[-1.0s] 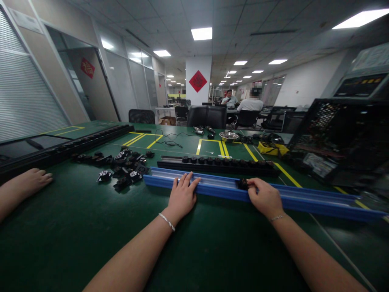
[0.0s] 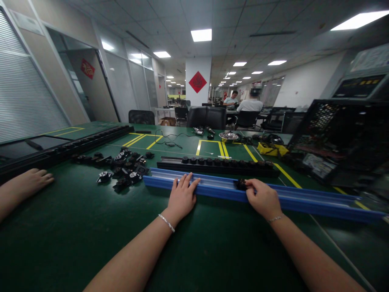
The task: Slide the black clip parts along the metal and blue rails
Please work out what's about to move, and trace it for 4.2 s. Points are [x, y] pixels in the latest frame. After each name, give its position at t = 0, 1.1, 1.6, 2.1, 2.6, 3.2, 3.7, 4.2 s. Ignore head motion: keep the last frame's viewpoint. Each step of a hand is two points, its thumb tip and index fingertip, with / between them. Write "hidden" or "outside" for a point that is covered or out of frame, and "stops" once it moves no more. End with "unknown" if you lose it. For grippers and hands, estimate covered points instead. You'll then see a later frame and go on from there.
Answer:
black clip part: [241, 184] [216, 182] [210, 181] [204, 178] [203, 179] [194, 177] [187, 176] [177, 174]
left hand: [194, 194]/[200, 179] [195, 196]/[200, 176] [196, 197]/[201, 175] [199, 199]/[206, 178] [203, 199]/[210, 180] [195, 195]/[200, 180] [187, 194]/[193, 179] [178, 192]/[182, 177]
right hand: [251, 187]/[245, 185] [215, 193]/[215, 178] [214, 197]/[211, 178] [212, 200]/[206, 177] [216, 195]/[214, 178] [216, 194]/[213, 178] [216, 195]/[213, 180] [217, 196]/[213, 182]

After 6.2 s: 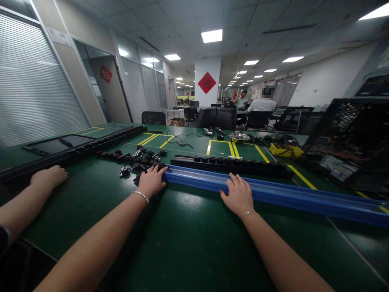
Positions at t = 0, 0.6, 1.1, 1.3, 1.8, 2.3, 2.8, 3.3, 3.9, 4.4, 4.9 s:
black clip part: [160, 168] [136, 169] hidden hidden hidden hidden hidden hidden hidden hidden hidden
long blue rail: [261, 191] [261, 191] [261, 191] [261, 191] [245, 184] [243, 177] stops
black metal rail with clips: [227, 166] [227, 166] [227, 166] [226, 166] [221, 164] [223, 156] [232, 176] [237, 186] [256, 206] [257, 208] [261, 210]
black clip part with metal plate: hidden hidden hidden [196, 160] [198, 155] [199, 148] [194, 165] [195, 177] [207, 191] [214, 194] [210, 194]
left hand: [164, 182]/[166, 167] [143, 179]/[141, 168] [178, 157]/[179, 157] [192, 164]/[190, 165] [193, 161]/[192, 160] [193, 155]/[193, 154] [187, 172]/[187, 171] [188, 184]/[188, 184] [199, 198]/[200, 198] [202, 201]/[207, 197] [211, 204]/[209, 197]
right hand: [223, 190]/[226, 185] [222, 189]/[226, 184] [222, 186]/[225, 182] [222, 186]/[224, 182] [221, 186]/[222, 182] [219, 181]/[219, 175] [217, 183]/[218, 173] [217, 224]/[206, 215] [236, 203]/[232, 190] [234, 202]/[232, 191] [237, 201]/[236, 191]

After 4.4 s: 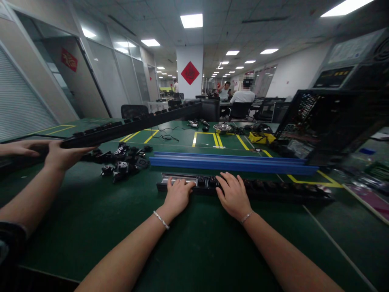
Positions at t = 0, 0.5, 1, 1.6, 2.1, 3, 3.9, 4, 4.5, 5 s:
black clip part with metal plate: [200, 182] [197, 183] [203, 181] [202, 182] [196, 182] [180, 180] [174, 179] [172, 179] [167, 178] [162, 177]
left hand: [190, 190]/[194, 186] [197, 191]/[196, 185] [206, 185]/[204, 176] [204, 185]/[202, 177] [198, 184]/[197, 177] [182, 183]/[181, 175] [174, 182]/[174, 174] [173, 182]/[174, 174] [168, 182]/[169, 173] [164, 181]/[165, 174]
right hand: [218, 187]/[216, 178] [220, 186]/[220, 178] [216, 186]/[214, 177] [210, 196]/[207, 194] [213, 192]/[209, 189] [215, 190]/[212, 191] stops

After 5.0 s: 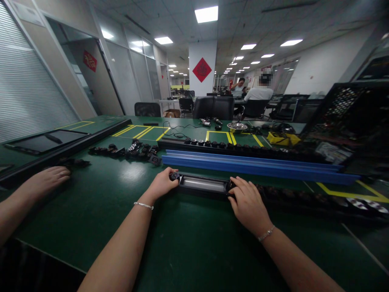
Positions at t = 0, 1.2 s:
black clip part with metal plate: [174, 176] [138, 172]
left hand: [176, 181]/[177, 174] [144, 173]/[134, 168]

